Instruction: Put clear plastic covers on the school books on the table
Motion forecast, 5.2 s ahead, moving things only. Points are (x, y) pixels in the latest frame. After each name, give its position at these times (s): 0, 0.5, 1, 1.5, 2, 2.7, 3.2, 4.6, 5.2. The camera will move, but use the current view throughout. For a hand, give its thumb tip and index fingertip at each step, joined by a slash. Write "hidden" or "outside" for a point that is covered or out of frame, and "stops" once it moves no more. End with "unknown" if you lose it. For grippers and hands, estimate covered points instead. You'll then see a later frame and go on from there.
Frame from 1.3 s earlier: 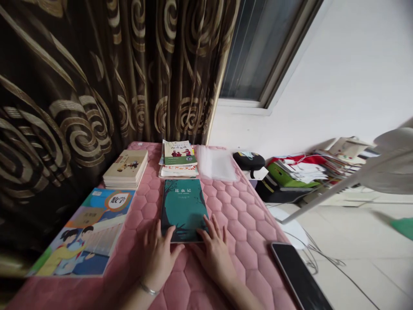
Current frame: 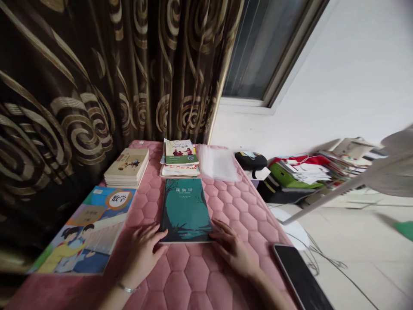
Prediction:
teal book with clear plastic cover: (185, 208) (186, 209) (185, 211) (183, 210) (183, 208) (187, 196) stops
left hand: (161, 241)/(167, 232) (161, 240)/(167, 233) (154, 240)/(165, 232) (144, 209)/(152, 201) (146, 211)/(149, 204) (157, 197)/(158, 190) (157, 203)/(158, 200) (154, 215)/(165, 210) (183, 213)/(186, 209)
right hand: (215, 241)/(209, 236) (194, 184)/(191, 180) (194, 184)/(194, 181) (214, 200)/(214, 201) (215, 204)/(215, 206) (217, 203)/(215, 207) (217, 203)/(214, 205) (220, 208)/(217, 205) (189, 214)/(191, 208)

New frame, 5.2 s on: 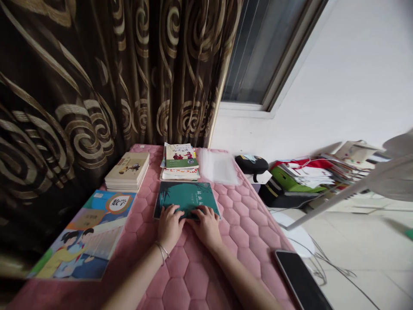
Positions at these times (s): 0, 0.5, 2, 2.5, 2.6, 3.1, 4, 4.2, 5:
teal book with clear plastic cover: (187, 199) (187, 199) (187, 199) (187, 199) (187, 199) (187, 199) (187, 201) (187, 202) (183, 223)
left hand: (182, 218)/(185, 214) (155, 217)/(157, 215) (179, 217)/(181, 215) (158, 217)/(159, 214) (157, 216)/(159, 214) (154, 216)/(159, 215) (164, 217)/(162, 215) (160, 216)/(159, 214) (157, 216)/(154, 205)
right hand: (189, 218)/(191, 212) (217, 219)/(216, 214) (190, 217)/(191, 213) (215, 217)/(214, 213) (216, 218)/(214, 213) (221, 217)/(215, 213) (194, 184)/(196, 182) (195, 186)/(197, 185) (203, 216)/(202, 217)

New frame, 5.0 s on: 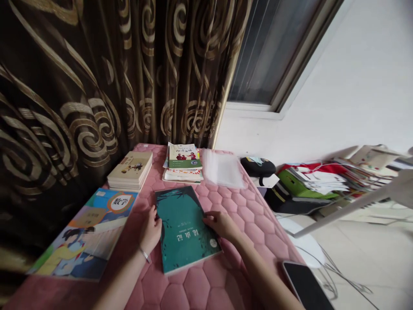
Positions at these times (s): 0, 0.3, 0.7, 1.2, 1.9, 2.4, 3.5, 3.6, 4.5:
teal book with clear plastic cover: (185, 226) (185, 213) stops
left hand: (158, 217)/(155, 205) (164, 204)/(165, 193) (164, 203)/(166, 191) (167, 232)/(175, 230) (170, 244)/(174, 239) (155, 242)/(161, 241) (160, 243)/(165, 241) (158, 243)/(165, 241) (168, 244)/(175, 240)
right hand: (206, 219)/(204, 220) (205, 216)/(203, 215) (205, 214)/(204, 211) (205, 224)/(200, 219) (192, 246)/(191, 238) (211, 247)/(204, 237) (207, 247)/(203, 238) (210, 246)/(205, 237) (190, 187)/(190, 184)

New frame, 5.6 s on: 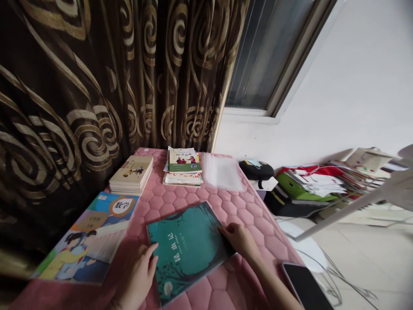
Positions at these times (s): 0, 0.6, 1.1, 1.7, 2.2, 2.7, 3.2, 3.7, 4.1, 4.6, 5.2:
teal book with clear plastic cover: (189, 245) (191, 207) stops
left hand: (152, 256)/(159, 245) (162, 205)/(166, 204) (163, 201)/(166, 201) (192, 225)/(194, 219) (184, 222)/(187, 224) (160, 219)/(163, 221) (159, 220)/(166, 218) (185, 220)/(189, 222) (166, 220)/(171, 221) (157, 219)/(167, 221) (184, 222)/(187, 223)
right hand: (221, 227)/(226, 236) (219, 209)/(221, 217) (218, 206)/(218, 214) (215, 212)/(217, 208) (198, 222)/(197, 222) (223, 224)/(219, 225) (226, 227)/(219, 225) (190, 223)/(190, 222) (216, 224)/(211, 225) (226, 226)/(217, 225) (195, 223)/(195, 223)

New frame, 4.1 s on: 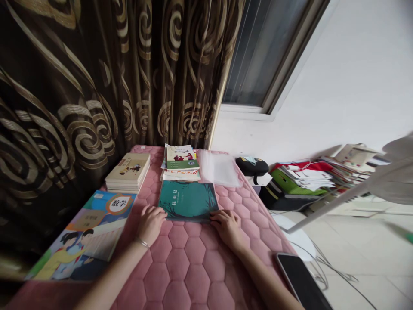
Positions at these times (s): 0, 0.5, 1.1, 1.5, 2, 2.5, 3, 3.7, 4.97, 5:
teal book with clear plastic cover: (188, 201) (188, 201) (188, 201) (188, 201) (186, 200) (188, 212) (190, 221) (188, 217) stops
left hand: (164, 217)/(169, 217) (155, 217)/(165, 218) (182, 218)/(185, 220) (154, 218)/(165, 218) (174, 218)/(176, 220) (168, 223)/(171, 225) (165, 204)/(170, 203) (198, 227)/(194, 210) (168, 222)/(165, 207) (168, 221)/(164, 206)
right hand: (213, 219)/(208, 220) (223, 221)/(214, 220) (193, 219)/(193, 219) (221, 220)/(218, 221) (192, 193)/(193, 186) (193, 194)/(196, 191) (206, 215)/(211, 221) (205, 212)/(209, 218) (207, 231)/(208, 218) (207, 229)/(208, 218)

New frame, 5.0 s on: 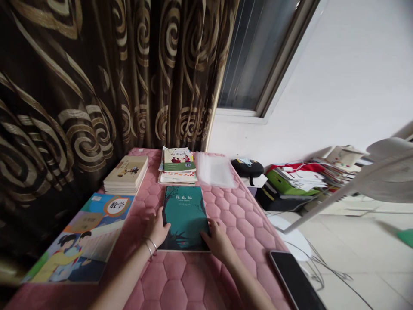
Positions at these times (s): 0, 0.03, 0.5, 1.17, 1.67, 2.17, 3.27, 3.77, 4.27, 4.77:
teal book with clear plastic cover: (184, 217) (184, 217) (185, 212) (188, 203) (188, 200) (186, 212) (187, 196) (185, 211) (186, 193) (190, 197)
left hand: (166, 223)/(163, 208) (166, 222)/(162, 208) (164, 213)/(164, 204) (168, 200)/(169, 194) (166, 198)/(168, 191) (169, 214)/(167, 205) unknown
right hand: (204, 231)/(205, 219) (204, 229)/(205, 218) (205, 220)/(204, 222) (208, 205)/(211, 209) (212, 200)/(216, 206) unknown

